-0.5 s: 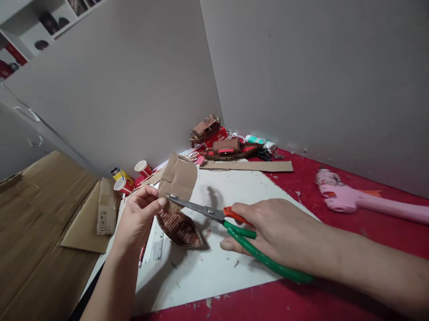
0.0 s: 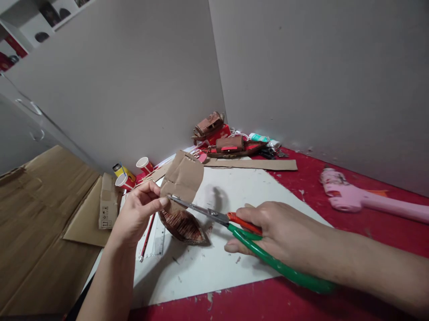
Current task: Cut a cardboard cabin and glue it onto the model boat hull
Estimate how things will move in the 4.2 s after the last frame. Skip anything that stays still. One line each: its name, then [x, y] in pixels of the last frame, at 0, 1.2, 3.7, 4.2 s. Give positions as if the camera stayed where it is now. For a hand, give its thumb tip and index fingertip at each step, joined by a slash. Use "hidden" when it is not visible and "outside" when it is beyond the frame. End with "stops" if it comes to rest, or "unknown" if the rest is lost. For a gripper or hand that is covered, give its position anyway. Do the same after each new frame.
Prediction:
scissors with green and orange handles: [228, 222] [217, 232] [219, 243] [237, 218]
rounded cardboard cabin piece with slots: [181, 179] [154, 174] [163, 198] [176, 205]
left hand: [170, 198]/[161, 195] [160, 185]/[154, 183] [177, 194]/[175, 187] [151, 189]/[146, 176]
right hand: [223, 242]/[250, 243] [219, 231]/[227, 268] [216, 250]/[227, 278] [228, 233]/[257, 236]

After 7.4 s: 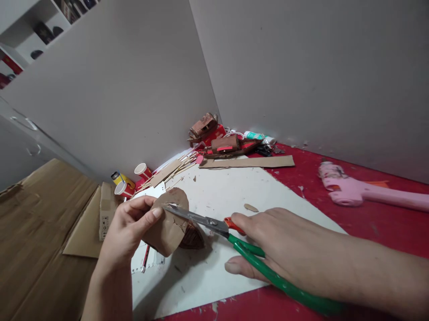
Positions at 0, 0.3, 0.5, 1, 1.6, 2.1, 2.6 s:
scissors with green and orange handles: [227, 231] [228, 229] [229, 226] [228, 221] [229, 223] [239, 233] [256, 247]
rounded cardboard cabin piece with slots: [168, 222] [168, 222] [168, 221] [173, 217] [173, 218] [164, 224] [169, 238]
left hand: [163, 210]/[161, 209] [162, 206]/[160, 207] [161, 206]/[159, 207] [168, 202]/[166, 203] [166, 204]/[165, 204] [162, 206]/[161, 204] [169, 213]/[171, 221]
right hand: [226, 258]/[243, 246] [224, 254]/[244, 244] [223, 248]/[243, 239] [222, 242]/[242, 230] [225, 243]/[246, 234] [235, 252]/[264, 260] [259, 276]/[288, 286]

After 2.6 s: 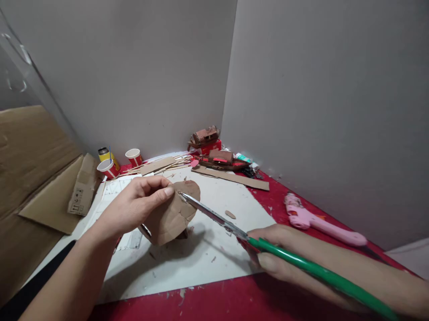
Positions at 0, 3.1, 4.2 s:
scissors with green and orange handles: [245, 237] outside hidden
rounded cardboard cabin piece with slots: [172, 214] [207, 266] [221, 297]
left hand: [179, 191]/[175, 200] [228, 239]/[217, 236] [241, 266]/[240, 285]
right hand: [250, 256]/[260, 272] outside unknown

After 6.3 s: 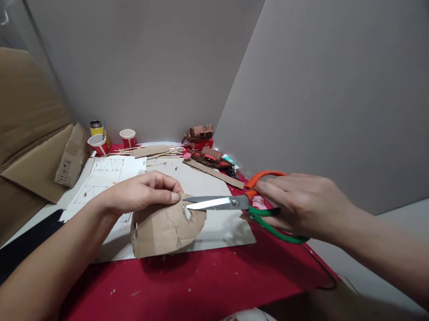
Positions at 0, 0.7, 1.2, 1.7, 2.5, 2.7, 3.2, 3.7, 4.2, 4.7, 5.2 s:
scissors with green and orange handles: [247, 203] [257, 208] [249, 220] [264, 221] [254, 224] [271, 192] [245, 177] [256, 202] [207, 219] [205, 211] [205, 211]
rounded cardboard cabin piece with slots: [167, 228] [171, 237] [171, 235] [176, 218] [185, 187] [191, 189] [215, 213] [182, 159] [187, 154] [191, 164] [199, 162]
left hand: [184, 201]/[180, 209] [190, 209]/[185, 218] [193, 204]/[188, 212] [192, 190]/[183, 197] [182, 174]/[174, 178] [182, 177]/[172, 183] [209, 192]/[203, 184] [168, 157]/[154, 157] [170, 164]/[161, 165] [181, 170]/[173, 162] [187, 171]/[175, 166]
right hand: [252, 209]/[257, 197] [264, 205]/[275, 202] [250, 234]/[265, 226] [259, 237]/[259, 232] [271, 237]/[249, 249] [246, 209]/[234, 215] [224, 210]/[225, 198] [244, 215]/[229, 207] [205, 236]/[209, 240] [201, 224]/[213, 228] [201, 223]/[214, 226]

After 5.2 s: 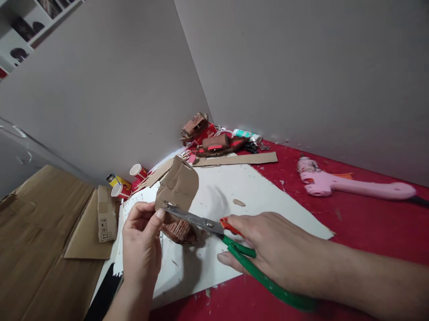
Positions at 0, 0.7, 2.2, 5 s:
rounded cardboard cabin piece with slots: [178, 188] [177, 189] [168, 196] [165, 219]
left hand: [166, 208]/[155, 208] [164, 210]/[156, 203] [164, 209]/[159, 197] [163, 223]/[168, 204]
right hand: [222, 251]/[242, 248] [226, 253]/[243, 246] [230, 264]/[245, 262] unknown

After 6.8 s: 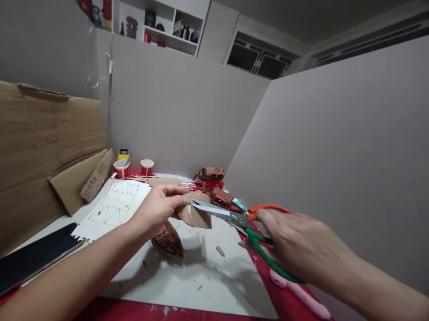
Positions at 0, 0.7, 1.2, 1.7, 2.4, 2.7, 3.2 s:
scissors with green and orange handles: [247, 223] [245, 220] [249, 226] [259, 235] [259, 234] [258, 233] [262, 235]
rounded cardboard cabin piece with slots: [194, 210] [198, 209] [200, 215] [202, 225] [201, 217] [200, 217] [208, 220]
left hand: [193, 200]/[192, 196] [191, 198]/[194, 193] [198, 202]/[200, 198] [203, 208]/[204, 206] [196, 203]/[197, 200] [198, 206]/[199, 202] [198, 209]/[198, 207]
right hand: [252, 229]/[259, 229] [238, 231]/[253, 225] [248, 236]/[263, 231] [258, 255]/[273, 241] [264, 248]/[273, 235] [265, 240]/[273, 230] [278, 236]/[280, 236]

